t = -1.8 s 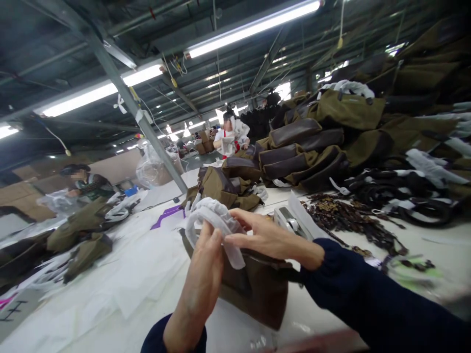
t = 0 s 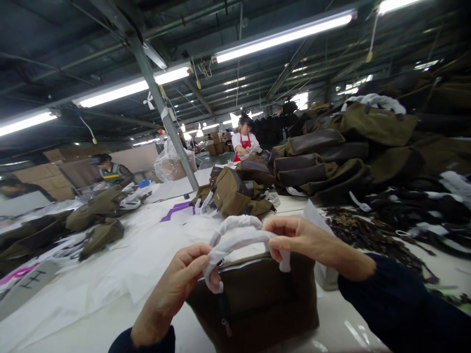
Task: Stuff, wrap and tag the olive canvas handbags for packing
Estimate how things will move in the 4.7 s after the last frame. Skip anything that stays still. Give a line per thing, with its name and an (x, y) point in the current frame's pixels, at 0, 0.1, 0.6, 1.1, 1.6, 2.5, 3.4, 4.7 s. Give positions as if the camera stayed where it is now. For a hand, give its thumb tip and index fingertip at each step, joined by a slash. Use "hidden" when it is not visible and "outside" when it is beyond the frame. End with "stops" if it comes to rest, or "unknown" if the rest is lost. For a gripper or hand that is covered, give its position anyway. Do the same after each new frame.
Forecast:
olive canvas handbag with wrapped handles: (256, 296) (255, 296) (255, 288) (256, 292) (257, 289) (253, 288) (251, 291) (252, 286)
left hand: (209, 251)/(217, 263) (208, 244)/(215, 255) (223, 224)/(229, 221) (222, 220)/(226, 226) (224, 218)/(220, 213) (229, 264)/(234, 249) (227, 234)/(238, 244) (215, 239)/(215, 252)
right hand: (266, 237)/(265, 242) (265, 224)/(268, 235) (250, 215)/(254, 220) (249, 227)/(257, 224) (249, 215)/(250, 205) (246, 215)/(246, 212) (243, 216)/(244, 215) (246, 223)/(242, 219)

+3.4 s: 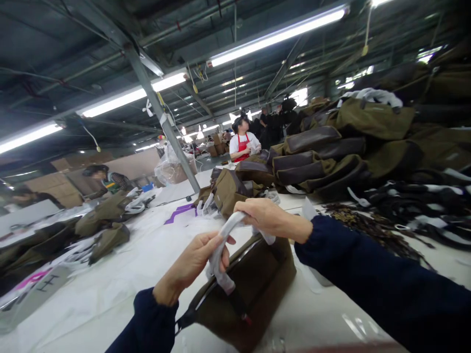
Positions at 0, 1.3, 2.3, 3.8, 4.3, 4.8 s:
olive canvas handbag with wrapped handles: (247, 286) (248, 282) (251, 285) (210, 278) (156, 271) (179, 278)
left hand: (224, 234)/(235, 243) (213, 240)/(214, 251) (211, 245)/(213, 255) (191, 222)/(178, 232) (135, 213)/(118, 225) (166, 221)/(151, 232)
right hand: (239, 217)/(240, 216) (241, 223)/(239, 219) (246, 229)/(250, 222) unknown

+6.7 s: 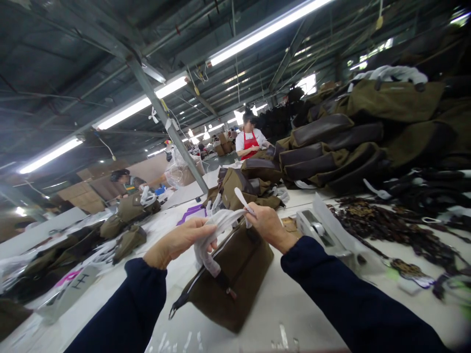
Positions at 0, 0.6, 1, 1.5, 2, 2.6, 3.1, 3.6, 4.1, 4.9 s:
olive canvas handbag with wrapped handles: (230, 273) (229, 277) (229, 277) (231, 279) (228, 286) (231, 281) (232, 278) (232, 278) (232, 286) (231, 288)
white wrapping strip: (247, 206) (236, 207) (235, 205) (255, 224) (235, 236) (212, 210) (219, 199) (237, 176) (219, 229) (213, 218)
left hand: (218, 227)/(219, 238) (222, 237)/(223, 243) (226, 238)/(228, 240) (223, 230)/(219, 244) (207, 218)/(212, 229) (210, 215)/(217, 226) (208, 235)/(218, 244) (218, 225)/(220, 232) (205, 216)/(214, 230) (213, 215)/(208, 219)
right hand: (246, 212)/(249, 212) (239, 211)/(240, 212) (238, 210)/(242, 212) (249, 222)/(250, 233) (228, 239)/(231, 248) (205, 220)/(218, 215) (220, 208)/(230, 209) (235, 182)/(235, 195) (220, 224)/(224, 239) (209, 221)/(220, 221)

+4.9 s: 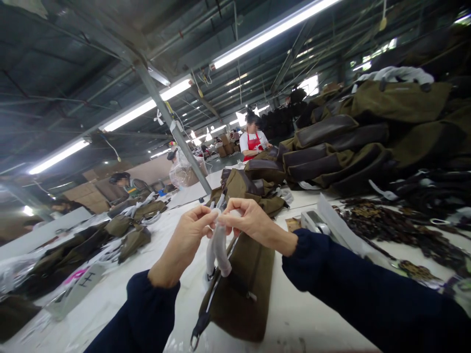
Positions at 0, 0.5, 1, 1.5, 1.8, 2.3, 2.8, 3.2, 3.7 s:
left hand: (220, 213)/(216, 218) (219, 217)/(216, 222) (221, 220)/(219, 225) (223, 219)/(220, 224) (225, 222)/(222, 225) (224, 220)/(221, 226) (224, 222)/(219, 220) (221, 222)/(220, 217) (222, 216)/(216, 214)
right hand: (218, 219)/(228, 220) (224, 214)/(233, 222) (222, 220)/(230, 227) (225, 220)/(230, 230) (223, 223)/(226, 231) (223, 221)/(226, 231) (218, 220)/(228, 229) (219, 220)/(227, 228) (219, 216)/(233, 225)

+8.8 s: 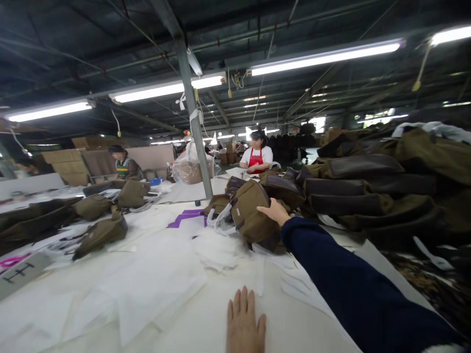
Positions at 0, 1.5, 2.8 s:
left hand: (257, 315)/(252, 292) (231, 333)/(230, 301) outside/(305, 330)

